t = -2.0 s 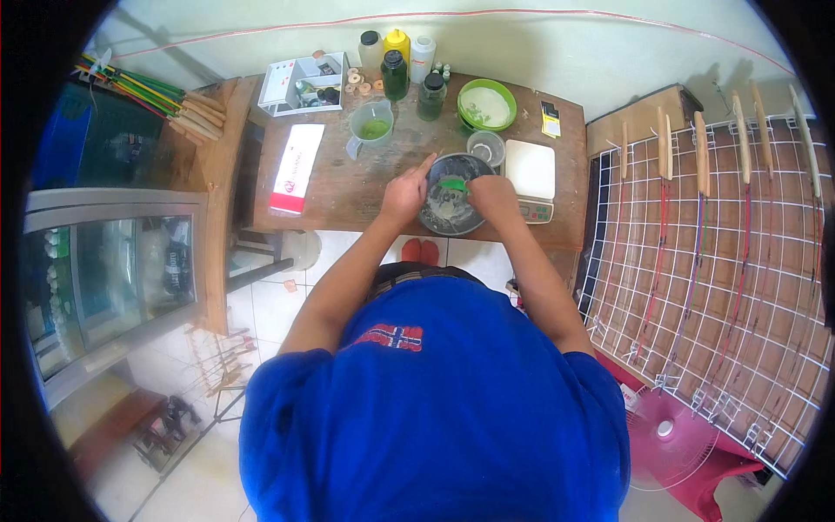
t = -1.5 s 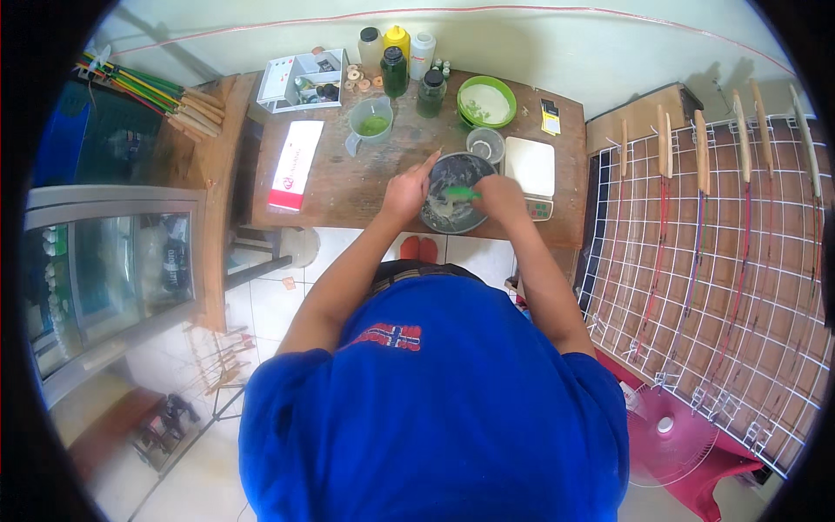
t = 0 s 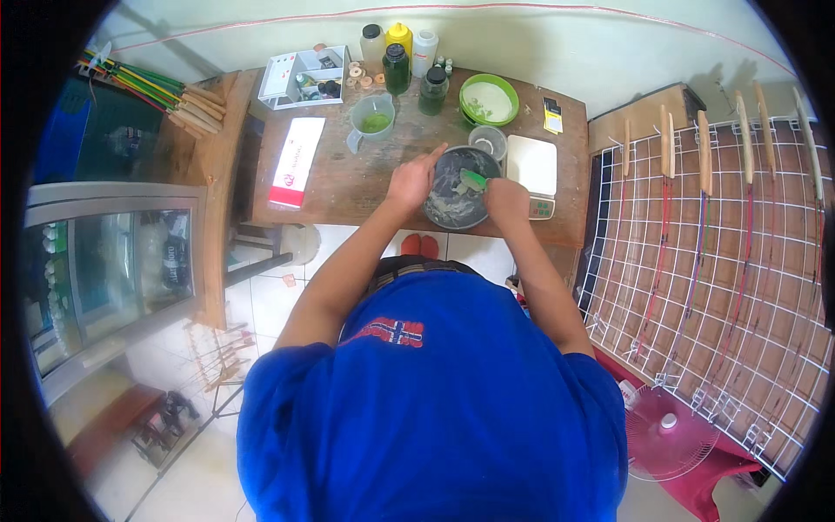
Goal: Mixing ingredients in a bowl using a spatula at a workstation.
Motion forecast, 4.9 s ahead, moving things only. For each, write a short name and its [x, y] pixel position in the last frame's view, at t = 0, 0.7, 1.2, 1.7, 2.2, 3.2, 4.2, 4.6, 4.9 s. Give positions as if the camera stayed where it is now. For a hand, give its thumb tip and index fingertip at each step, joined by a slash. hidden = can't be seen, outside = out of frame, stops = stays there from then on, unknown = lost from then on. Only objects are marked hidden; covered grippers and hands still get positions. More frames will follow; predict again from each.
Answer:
green plastic spatula: [475, 180] [468, 197] [467, 196] [472, 176] [464, 193] [466, 196] [462, 186] [440, 185] [442, 182]
left hand: [430, 169]/[443, 146] [422, 168]/[432, 143] [422, 166]/[431, 141] [431, 164]/[442, 141] [431, 166]/[443, 142] [433, 176]/[447, 151] [418, 165]/[400, 141] [433, 202]/[432, 183] [426, 194]/[430, 178]
right hand: [484, 196]/[490, 191] [478, 208]/[482, 198] [482, 202]/[484, 194] [485, 193]/[489, 191] [481, 198]/[485, 197] [479, 213]/[482, 205] [467, 205]/[479, 188] [483, 182]/[487, 171] [481, 186]/[487, 174]

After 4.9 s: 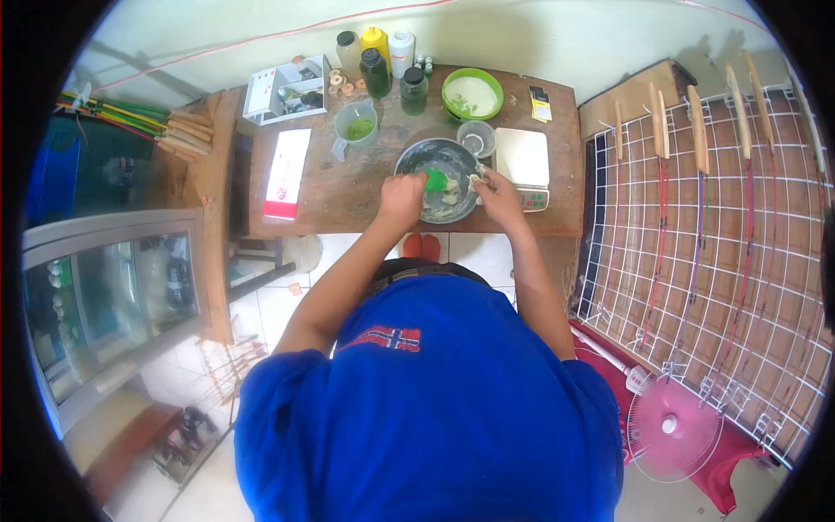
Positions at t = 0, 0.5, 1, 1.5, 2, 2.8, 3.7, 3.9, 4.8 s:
green plastic spatula: [433, 181] [433, 171] [424, 161] [418, 166] [425, 165] [417, 156] [412, 159] [410, 160] [419, 155]
left hand: [418, 195]/[421, 178] [426, 180]/[422, 165] [419, 149]/[409, 151] [408, 147]/[402, 152] [429, 163]/[431, 148] [425, 165]/[421, 155] [419, 152]/[408, 145] [417, 145]/[411, 145] [421, 144]/[423, 141]
right hand: [473, 182]/[478, 169] [469, 179]/[473, 165] [452, 194]/[458, 168] [436, 192]/[446, 188] [446, 188]/[455, 188] [443, 204]/[452, 189] [445, 197]/[429, 181] [447, 195]/[431, 178] [458, 207]/[442, 183]

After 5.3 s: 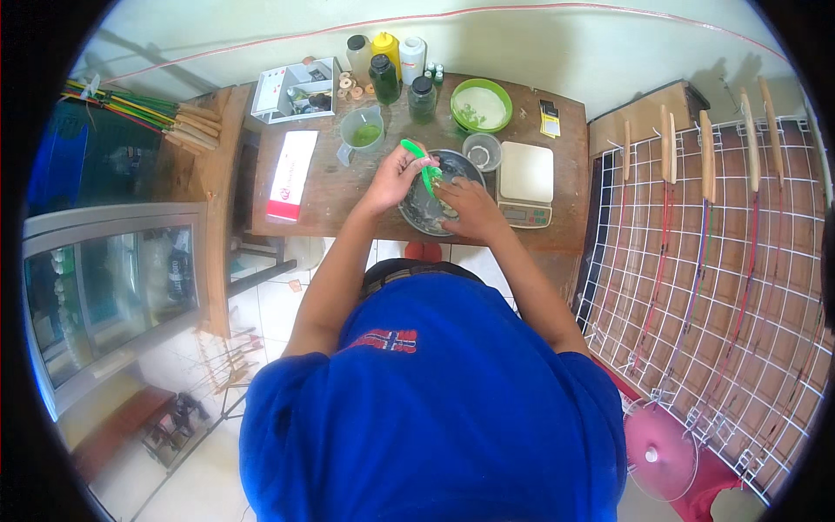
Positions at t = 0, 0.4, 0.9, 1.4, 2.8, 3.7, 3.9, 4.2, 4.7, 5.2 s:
green plastic spatula: [423, 167] [421, 169] [415, 170] [417, 174] [431, 181] [430, 187] [434, 188] [436, 190] [437, 187] [420, 179]
left hand: [425, 160]/[426, 157] [424, 164]/[426, 161] [415, 162]/[417, 160] [417, 172]/[419, 169] [428, 183]/[433, 178] [424, 188]/[429, 184] [429, 191]/[435, 187] [433, 197]/[439, 189] [433, 198]/[441, 189] [416, 186]/[422, 180]
right hand: [446, 223]/[437, 193] [457, 228]/[454, 205] [451, 221]/[457, 196] [453, 205]/[460, 187] [496, 169]/[453, 194] [490, 163]/[462, 178] [494, 164]/[466, 181] [494, 167]/[464, 185] [501, 168]/[464, 187] [508, 166]/[479, 180]

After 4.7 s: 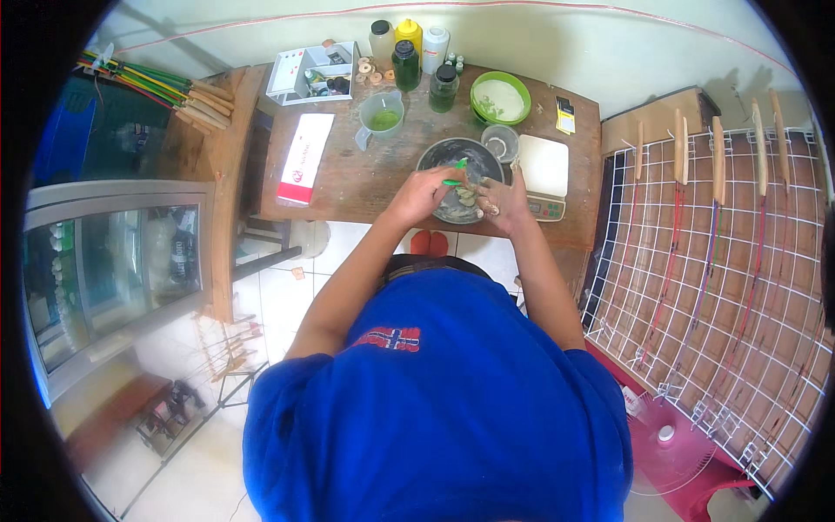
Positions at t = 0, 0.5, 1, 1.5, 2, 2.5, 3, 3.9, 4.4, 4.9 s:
green plastic spatula: [458, 175] [441, 166] [447, 166] [453, 172] [445, 171] [424, 165] [426, 161] [428, 169] stops
left hand: [453, 185]/[462, 177] [437, 172]/[443, 166] [436, 173]/[444, 168] [447, 183]/[456, 177] [442, 177]/[448, 172] [422, 152]/[412, 133] [415, 137]/[395, 124] [426, 148]/[416, 131] [432, 152]/[438, 146] [437, 158]/[440, 152]
right hand: [520, 160]/[480, 178] [526, 158]/[495, 172] [526, 165]/[479, 172] [526, 164]/[472, 172] [535, 170]/[481, 171] [475, 187]/[481, 169] [471, 202]/[471, 175] [473, 200]/[473, 188] [475, 200]/[478, 182] [471, 192]/[479, 177]

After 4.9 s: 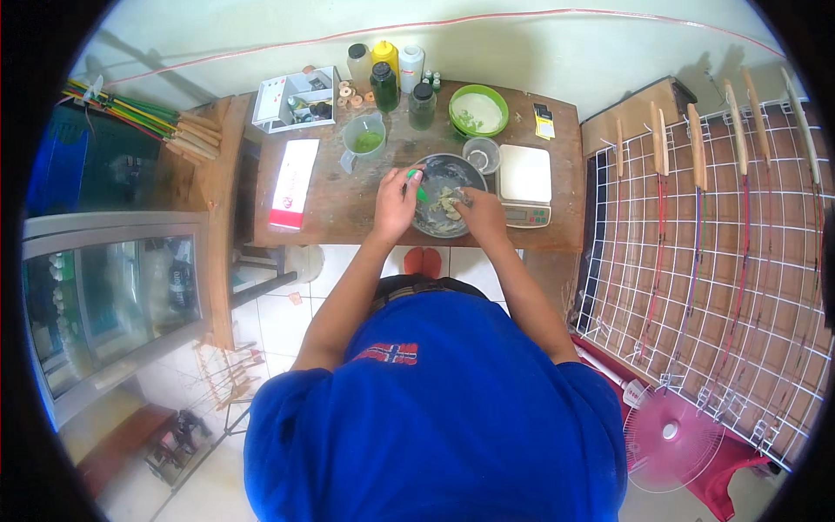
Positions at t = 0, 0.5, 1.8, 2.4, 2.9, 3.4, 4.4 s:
green plastic spatula: [417, 187] [416, 190] [415, 188] [414, 188] [418, 188] [425, 183] [444, 188]
left hand: [418, 176]/[421, 170] [415, 179]/[419, 174] [412, 175]/[418, 171] [412, 175]/[418, 170] [415, 176]/[414, 168] [432, 201]/[430, 191] [405, 209]/[378, 192]
right hand: [455, 206]/[462, 191] [459, 202]/[467, 190] [457, 198]/[467, 193] [458, 205]/[459, 192] [456, 206]/[456, 192] [448, 181]/[422, 209] [449, 204]/[459, 209]

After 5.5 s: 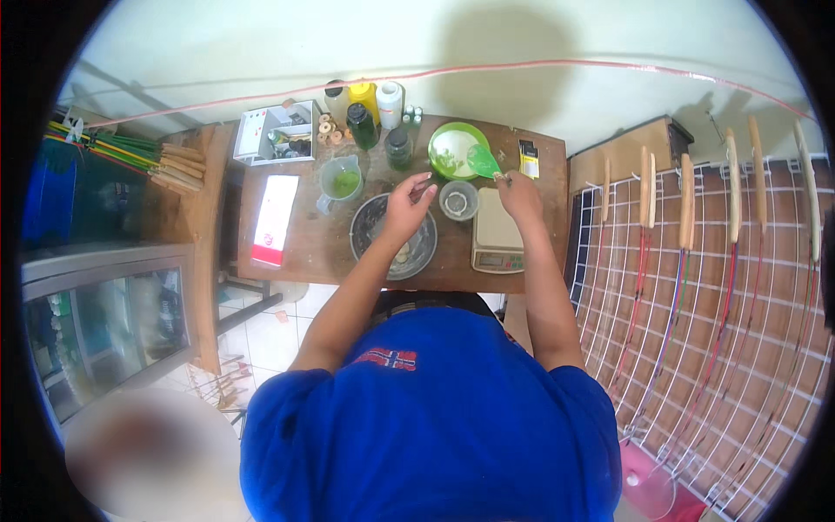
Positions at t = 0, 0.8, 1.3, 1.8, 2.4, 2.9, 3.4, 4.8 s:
green plastic spatula: [485, 163] [455, 150] [446, 158] [473, 164] [476, 196] [472, 195] [482, 157] [443, 198]
small translucent sieve cup: [458, 201] [458, 201] [458, 201] [458, 201] [457, 196] [458, 195] [454, 195] [400, 239]
left hand: [433, 190]/[429, 176] [443, 173]/[425, 157] [441, 170]/[426, 155] [436, 196]/[432, 183] [436, 191]/[429, 171] [436, 189]/[430, 171] [433, 190]/[426, 171] [387, 253]/[390, 244]
right hand: [497, 177]/[505, 181] [465, 151]/[473, 155] [462, 162]/[471, 164] [487, 178]/[492, 185] [492, 207]/[500, 208] [490, 212]/[494, 204] [492, 176]/[495, 179] [457, 219]/[458, 224]

